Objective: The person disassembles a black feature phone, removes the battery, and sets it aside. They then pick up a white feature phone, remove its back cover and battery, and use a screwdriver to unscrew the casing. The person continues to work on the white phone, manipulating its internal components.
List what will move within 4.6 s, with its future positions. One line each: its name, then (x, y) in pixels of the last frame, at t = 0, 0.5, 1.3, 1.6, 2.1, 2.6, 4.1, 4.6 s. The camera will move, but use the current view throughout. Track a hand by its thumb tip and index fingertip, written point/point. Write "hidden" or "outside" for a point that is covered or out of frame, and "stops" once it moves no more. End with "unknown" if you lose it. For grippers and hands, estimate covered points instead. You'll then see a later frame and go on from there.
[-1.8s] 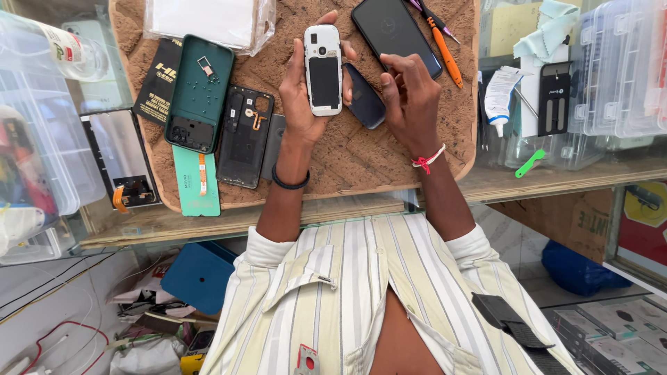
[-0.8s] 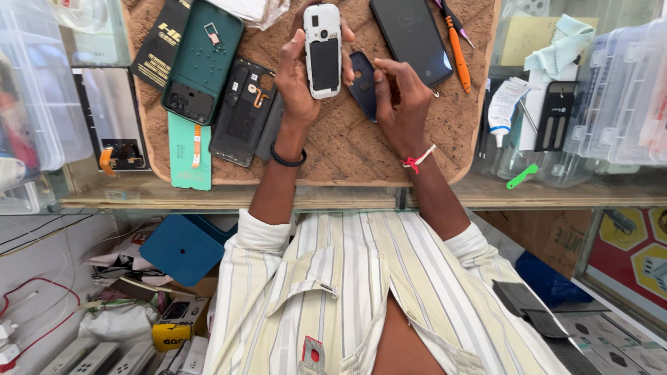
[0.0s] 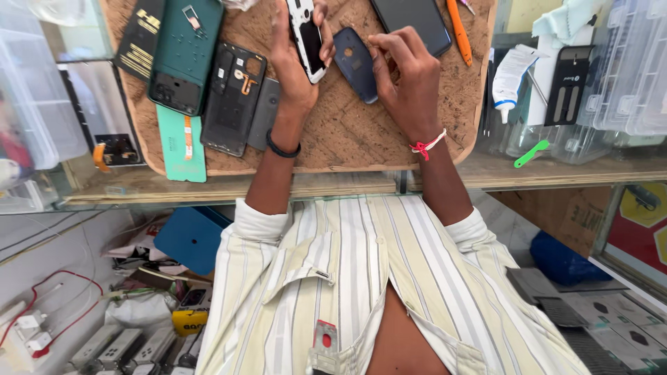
white feature phone: (306, 37) (305, 28) (342, 49) (346, 49) (318, 36) (314, 25) (319, 31) (338, 33)
black phone battery: (312, 47) (308, 43) (340, 65) (343, 65) (335, 72) (398, 32) (391, 50) (370, 56)
left hand: (275, 10)/(315, 18) outside (322, 17)/(372, 1) (326, 12)/(375, 4) outside/(338, 6) outside (329, 12)/outside (364, 32)/outside
right hand: (375, 48)/(373, 39) (366, 44)/(367, 31) (348, 55)/(358, 40) (353, 51)/(365, 47) (355, 71)/(360, 64) (410, 30)/outside (388, 58)/(408, 73) (374, 68)/(387, 64)

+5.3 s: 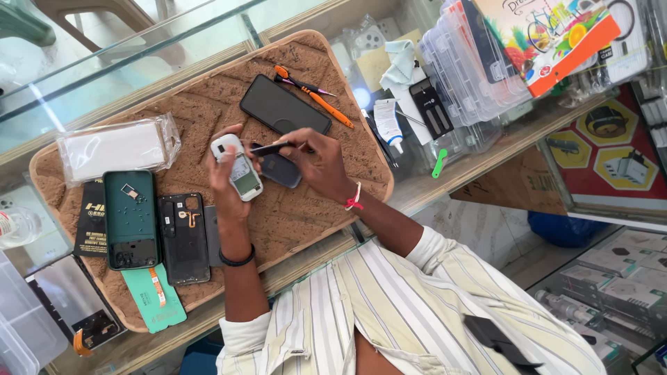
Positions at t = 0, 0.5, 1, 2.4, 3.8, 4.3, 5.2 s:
white feature phone: (238, 167) (214, 169) (167, 213) (195, 203) (171, 227) (183, 256) (186, 300)
black phone battery: (271, 148) (286, 134) (263, 175) (253, 190) (244, 224) stops
left hand: (231, 149)/(238, 129) (176, 149)/(213, 131) (167, 171)/(206, 149) (195, 163)/(236, 137) (182, 162)/(187, 144) (213, 203)/(172, 180) (350, 261)/(337, 246)
right hand: (281, 149)/(282, 140) (286, 140)/(289, 105) (275, 166)/(267, 148) (252, 182)/(253, 171) (288, 146)/(283, 141) (316, 183)/(292, 174) (319, 302)/(336, 247)

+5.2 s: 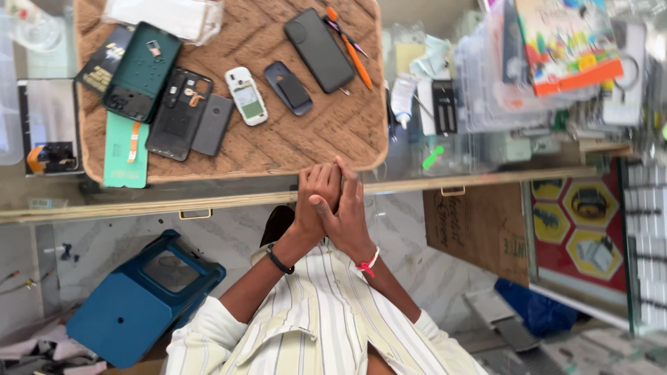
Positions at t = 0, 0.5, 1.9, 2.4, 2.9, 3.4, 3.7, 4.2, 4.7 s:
left hand: (346, 190)/(340, 170) (334, 257)/(330, 249) (283, 232)/(289, 220) (268, 225)/(257, 214) (261, 230)/(260, 218) (223, 208)/(262, 205) (201, 177)/(238, 152) (290, 253)/(310, 214) (294, 202)/(276, 162)
right hand: (312, 197)/(341, 160) (314, 269)/(323, 247) (270, 226)/(277, 215) (205, 246)/(239, 221) (218, 238)/(234, 229) (196, 351)/(228, 259) (219, 283)/(237, 230) (227, 226)/(215, 153) (215, 157)/(220, 122)

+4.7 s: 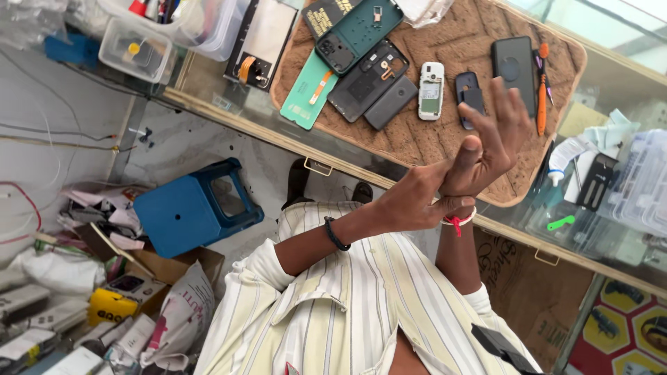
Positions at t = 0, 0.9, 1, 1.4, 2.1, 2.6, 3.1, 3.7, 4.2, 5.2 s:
left hand: (471, 205)/(471, 162) (321, 188)/(320, 165) (268, 186)/(296, 175) (214, 148)/(221, 146) outside outside outside outside outside outside
right hand: (471, 137)/(462, 105) (361, 133)/(347, 110) (357, 143)/(336, 126) (285, 133)/(257, 126) (290, 109)/(288, 107) (306, 105)/(301, 95) (313, 104)/(308, 94) (314, 101)/(308, 92) (314, 104)/(308, 97) (318, 105)/(312, 98)

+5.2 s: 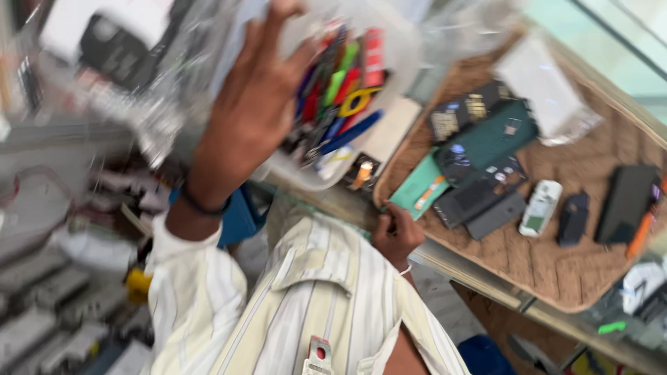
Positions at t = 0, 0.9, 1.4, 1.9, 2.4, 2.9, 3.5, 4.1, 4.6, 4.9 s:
left hand: (285, 88)/(315, 40) (335, 83)/(317, 28) (319, 89)/(320, 26) (342, 106)/outside (338, 84)/(359, 24) (315, 81)/(363, 39) (328, 94)/(328, 89) (329, 72)/(340, 55) (292, 65)/(296, 57) (280, 77)/(282, 68)
right hand: (389, 212)/(386, 205) (400, 209)/(395, 198) (402, 206)/(397, 195) (404, 202)/(401, 193) (404, 203)/(401, 194) (402, 204)/(400, 194) (401, 202)/(398, 192) (397, 202)/(395, 194) (385, 192)/(386, 183) (394, 188)/(394, 181)

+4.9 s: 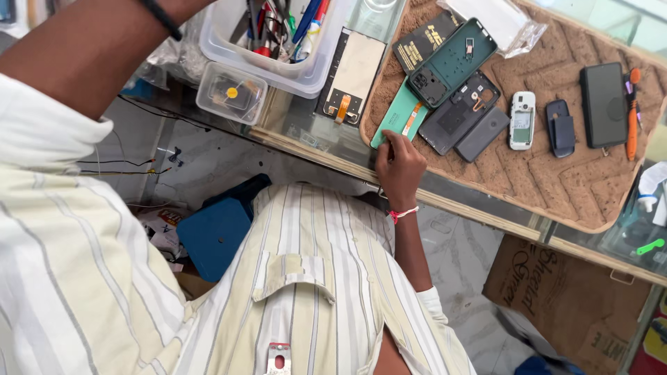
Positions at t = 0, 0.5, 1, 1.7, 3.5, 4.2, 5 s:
black-handled screwdriver: hidden hidden hidden hidden hidden (504, 191) (578, 229)
left hand: (255, 48)/(256, 42) (273, 59)/(272, 52) (299, 62)/(296, 56) (297, 47)/(291, 40) unknown
right hand: (386, 142)/(384, 133) (376, 141)/(374, 132) (366, 137)/(365, 129) (360, 138)/(361, 132) (360, 138)/(360, 131) (548, 184)/(522, 168) (595, 222)/(595, 209)

